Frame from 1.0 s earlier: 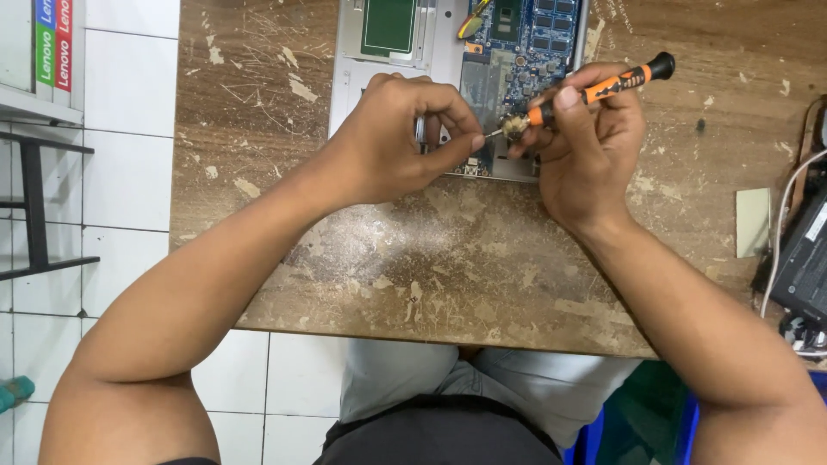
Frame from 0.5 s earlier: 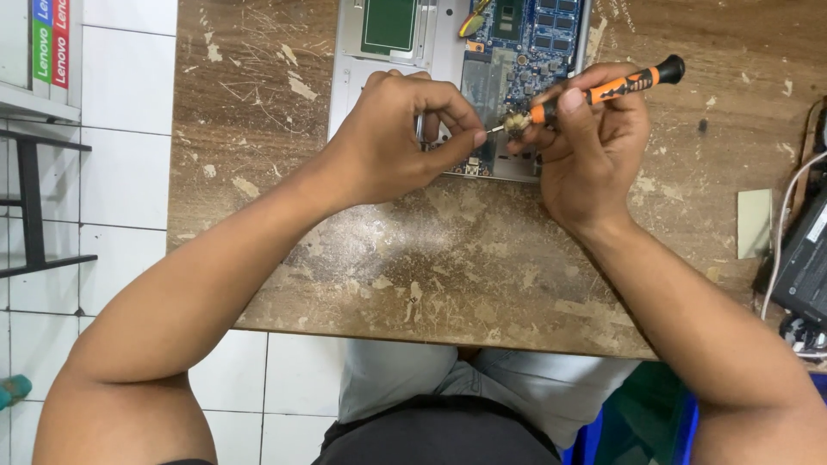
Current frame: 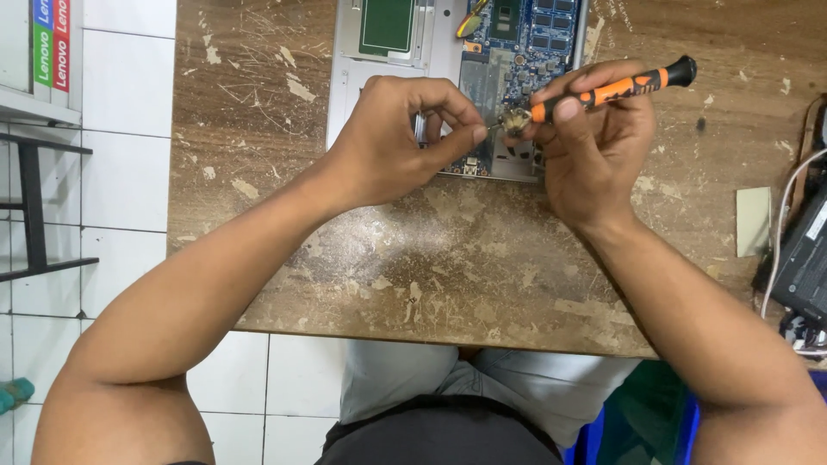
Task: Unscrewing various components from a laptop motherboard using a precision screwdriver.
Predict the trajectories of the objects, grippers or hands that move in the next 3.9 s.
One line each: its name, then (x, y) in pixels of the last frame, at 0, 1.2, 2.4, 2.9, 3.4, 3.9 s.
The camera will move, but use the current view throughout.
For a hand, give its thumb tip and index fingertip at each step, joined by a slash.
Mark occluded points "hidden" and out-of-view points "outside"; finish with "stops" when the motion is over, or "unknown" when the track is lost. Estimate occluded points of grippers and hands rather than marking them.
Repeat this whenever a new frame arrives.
orange and black precision screwdriver: (597, 97) (530, 139) (513, 163) (513, 159) (518, 155) (525, 153)
left hand: (483, 135)/(482, 138) (462, 186)/(472, 163) (468, 185)/(471, 176) (470, 185)/(466, 178) (471, 190)/(478, 173) (454, 137)/(428, 152)
right hand: (563, 98)/(577, 90) (498, 168)/(554, 98) (515, 182)/(513, 151) (497, 188)/(499, 148) (493, 182)/(535, 127) (497, 176)/(547, 118)

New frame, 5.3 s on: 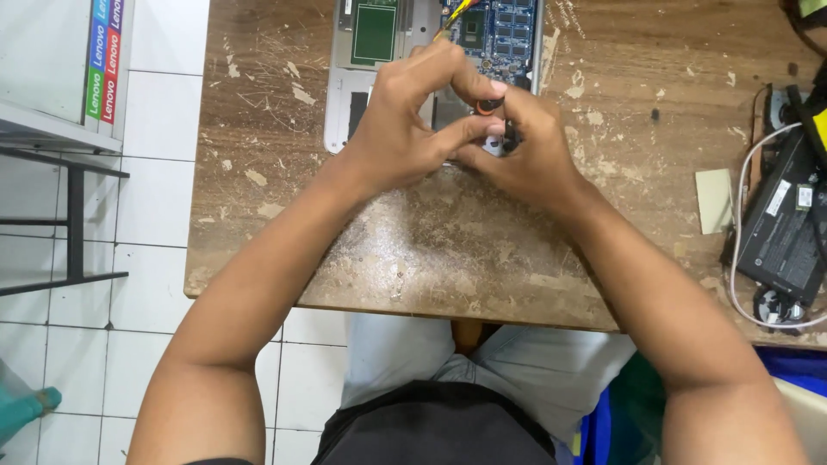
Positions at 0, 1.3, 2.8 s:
left hand: (508, 125)/(491, 98) (486, 115)/(484, 99) (506, 108)/(478, 108)

